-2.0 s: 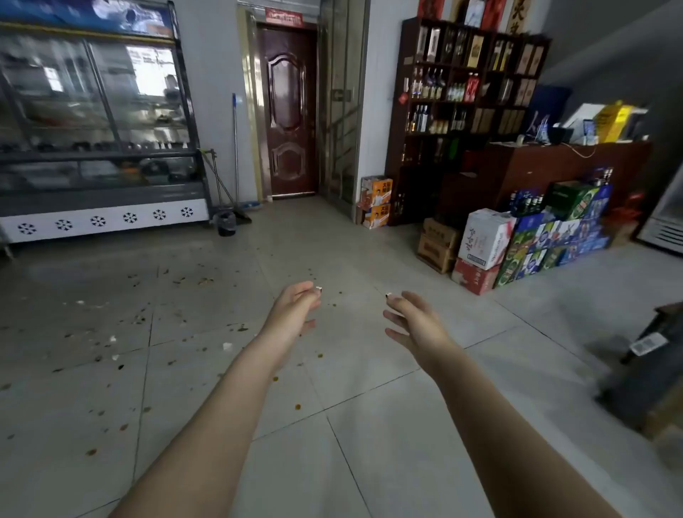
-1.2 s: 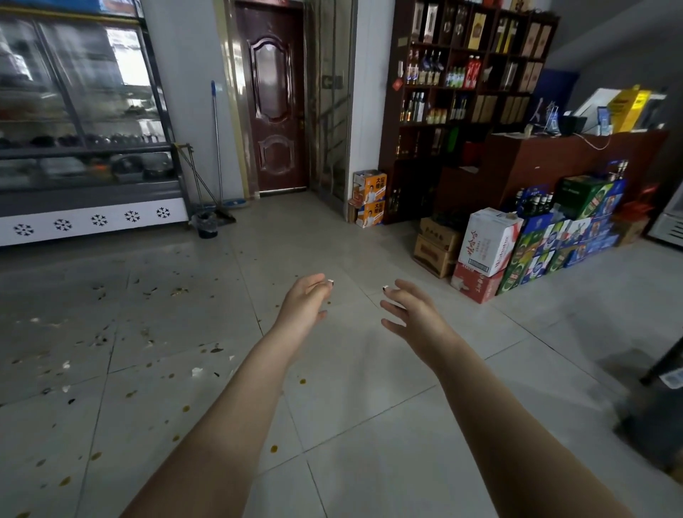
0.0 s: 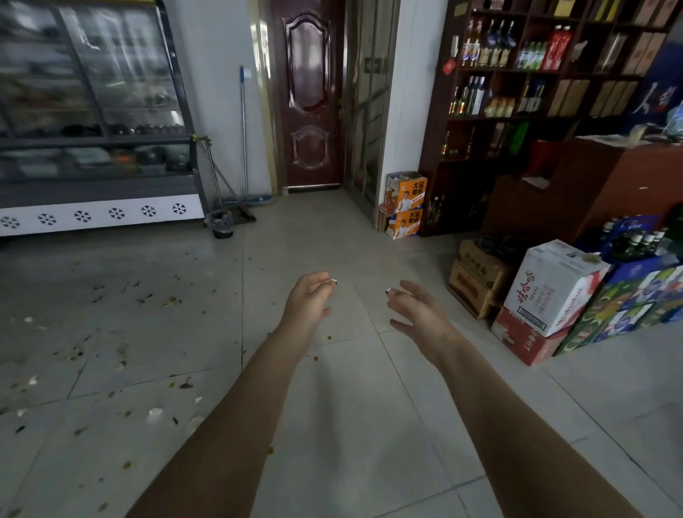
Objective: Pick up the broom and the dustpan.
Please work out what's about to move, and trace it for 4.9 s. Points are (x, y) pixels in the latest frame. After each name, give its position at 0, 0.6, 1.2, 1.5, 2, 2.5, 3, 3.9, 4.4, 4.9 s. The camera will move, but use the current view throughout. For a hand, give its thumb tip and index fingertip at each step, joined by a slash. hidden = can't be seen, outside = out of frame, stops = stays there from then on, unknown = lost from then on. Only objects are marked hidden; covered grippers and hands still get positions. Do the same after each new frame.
left hand: (330, 281)/(329, 274) (353, 212)/(349, 208) (359, 172)/(359, 168) (362, 160)/(361, 158) (350, 150)/(349, 150) (331, 135)/(330, 134) (319, 130)/(317, 131) (280, 122)/(280, 120) (259, 119)/(258, 119) (239, 122)/(238, 123)
right hand: (387, 290)/(396, 280) (395, 213)/(399, 211) (387, 169)/(387, 171) (389, 156)/(387, 159) (372, 151)/(370, 154) (351, 135)/(349, 138) (334, 128)/(332, 131) (291, 122)/(289, 124) (269, 119)/(267, 122) (246, 121)/(245, 122)

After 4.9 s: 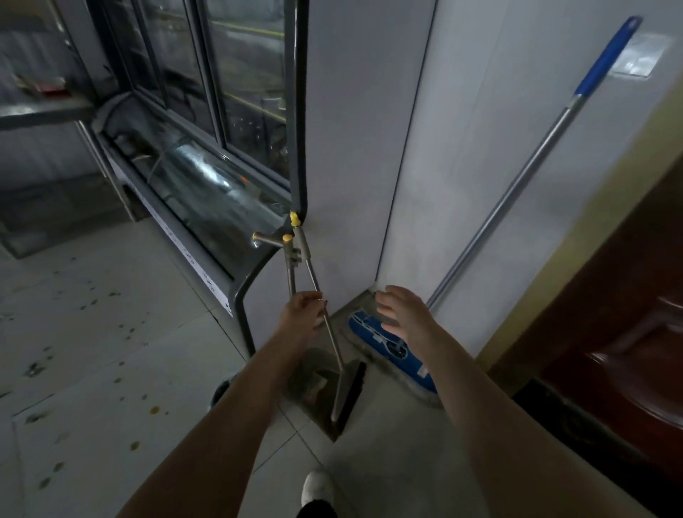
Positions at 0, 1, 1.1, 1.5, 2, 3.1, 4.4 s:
grey broom with yellow loop: (324, 315) (324, 315) (324, 315) (324, 315) (318, 308) (330, 267) (341, 279)
long-handled grey dustpan: (312, 379) (312, 379) (312, 379) (312, 379) (312, 379) (312, 379) (294, 288)
left hand: (319, 300)/(322, 295) (325, 260)/(321, 260) (327, 260)/(320, 264) (324, 265)/(308, 273) (315, 261)/(311, 266) (334, 217)/(331, 222) (280, 223)/(281, 218)
right hand: (376, 296)/(379, 292) (327, 232)/(327, 237) (324, 235)/(324, 241) (307, 240)/(310, 249) (305, 246)/(302, 245) (324, 186)/(325, 197) (309, 196)/(311, 201)

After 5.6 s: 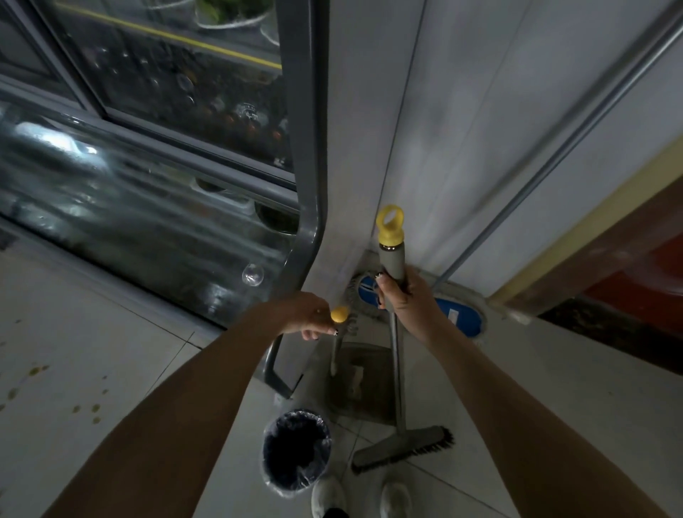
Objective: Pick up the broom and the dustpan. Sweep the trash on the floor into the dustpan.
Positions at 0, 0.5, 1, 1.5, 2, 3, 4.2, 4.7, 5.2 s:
grey broom with yellow loop: (396, 352) (419, 353) (480, 364) (589, 361) outside outside hidden hidden hidden
long-handled grey dustpan: (347, 374) (350, 387) (357, 382) (398, 388) (438, 464) outside hidden hidden hidden
left hand: (335, 330)/(328, 330) (346, 331)/(340, 333) (387, 323)/(384, 336) (462, 316)/(454, 334) (545, 402)/(543, 439) unknown
right hand: (371, 277)/(377, 284) (391, 274)/(399, 284) (445, 271)/(450, 276) (542, 252)/(557, 263) (634, 314)/(660, 330) unknown

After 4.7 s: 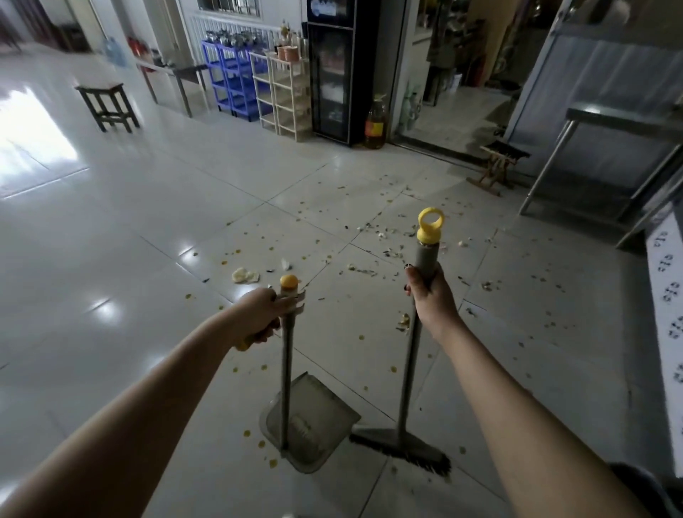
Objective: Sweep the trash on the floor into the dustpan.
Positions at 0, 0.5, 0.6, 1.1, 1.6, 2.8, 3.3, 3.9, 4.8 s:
grey broom with yellow loop: (412, 347) (333, 247) (321, 233) (273, 180) (232, 162) (178, 190) (180, 188) (188, 197) (185, 198)
long-handled grey dustpan: (295, 404) (238, 290) (231, 275) (215, 215) (177, 192) (121, 184) (125, 184) (127, 183) (115, 176)
left hand: (296, 299)/(286, 318) (245, 220)/(236, 234) (240, 210)/(231, 224) (210, 168)/(203, 178) (178, 157)/(171, 163) (138, 165)/(133, 170) (142, 163)/(138, 170) (149, 163)/(144, 171) (126, 156)/(116, 160)
right hand: (406, 267)/(412, 267) (325, 190)/(332, 191) (314, 180)/(321, 180) (259, 143)/(268, 151) (216, 134)/(230, 147) (183, 181)/(190, 184) (191, 181)/(187, 182) (195, 196)/(200, 201) (196, 202)/(196, 199)

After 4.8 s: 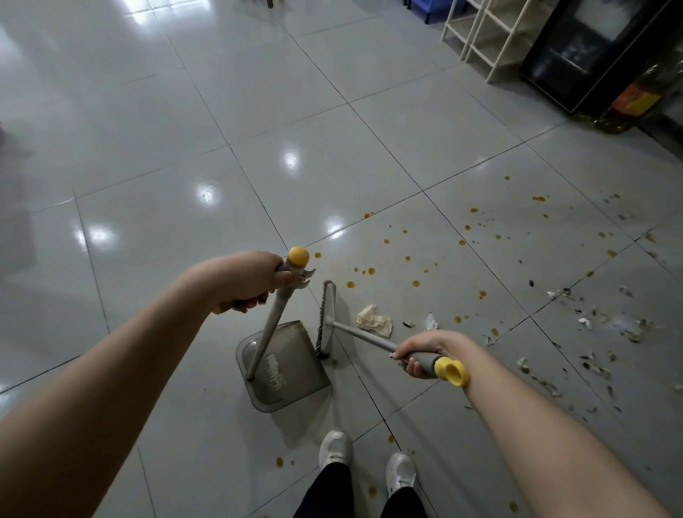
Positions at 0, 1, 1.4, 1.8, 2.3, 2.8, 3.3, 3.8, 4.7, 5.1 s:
grey broom with yellow loop: (376, 340) (400, 343) (395, 341) (462, 366) (499, 369) (582, 400) outside (643, 422) (588, 342) (587, 346)
long-handled grey dustpan: (272, 355) (291, 350) (308, 348) (354, 356) (404, 363) (530, 358) (634, 371) (621, 365) (585, 325) (566, 305)
large crumpled cream tissue: (374, 319) (374, 319) (374, 319) (408, 331) (468, 351) (536, 369) (635, 394) (676, 395) hidden hidden
small white paper scrap: (431, 321) (431, 321) (431, 321) (431, 321) (431, 321) (497, 342) (572, 365) (519, 357) stops
left hand: (301, 276)/(279, 291) (335, 280)/(315, 289) (355, 285)/(334, 294) (401, 280)/(374, 291) (457, 292)/(428, 300) (570, 290)/(548, 298) (678, 301)/(658, 308) (673, 296)/(647, 299) (631, 262)/(607, 263) (613, 255)/(587, 257)
right hand: (394, 360)/(400, 362) (414, 360)/(429, 370) (409, 361)/(418, 372) (478, 391)/(487, 403) (519, 391)/(527, 404) (611, 423)/(617, 435) outside (675, 450)/outside (605, 364)/(615, 375) (605, 365)/(612, 379)

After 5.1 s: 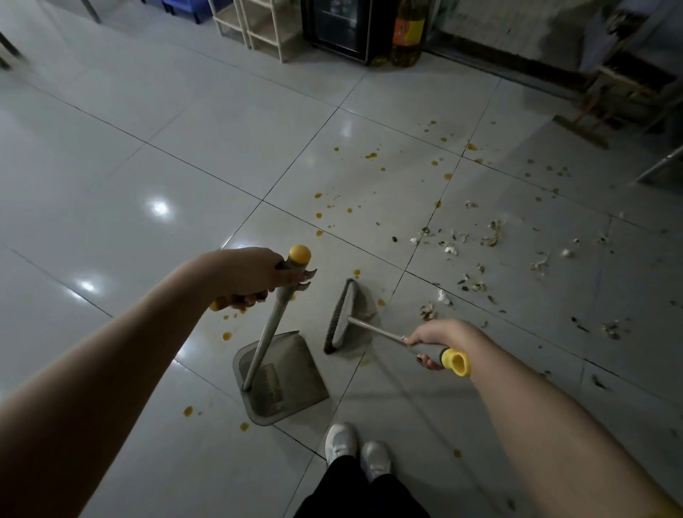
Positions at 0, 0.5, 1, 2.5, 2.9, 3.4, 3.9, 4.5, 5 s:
grey broom with yellow loop: (384, 333) (479, 339) (462, 329) (425, 165) (494, 189) (512, 174) (559, 193) (556, 133) (551, 124)
long-handled grey dustpan: (269, 363) (317, 336) (359, 316) (388, 108) (393, 111) (444, 111) (492, 106) (506, 71) (514, 39)
small white paper scrap: (443, 297) (443, 297) (443, 297) (443, 297) (466, 294) (482, 309) stops
left hand: (302, 274)/(277, 292) (352, 261)/(330, 275) (400, 237)/(371, 250) (411, 68)/(397, 69) (427, 64)/(406, 73) (474, 67)/(452, 75) (529, 64)/(505, 70) (545, 29)/(522, 36) (557, 13)/(528, 29)
right hand: (404, 346)/(414, 356) (488, 351)/(498, 346) (483, 350)/(488, 358) (434, 172)/(437, 181) (503, 199)/(504, 209) (526, 185)/(528, 193) (576, 202)/(581, 210) (565, 143)/(571, 151) (560, 132)/(562, 138)

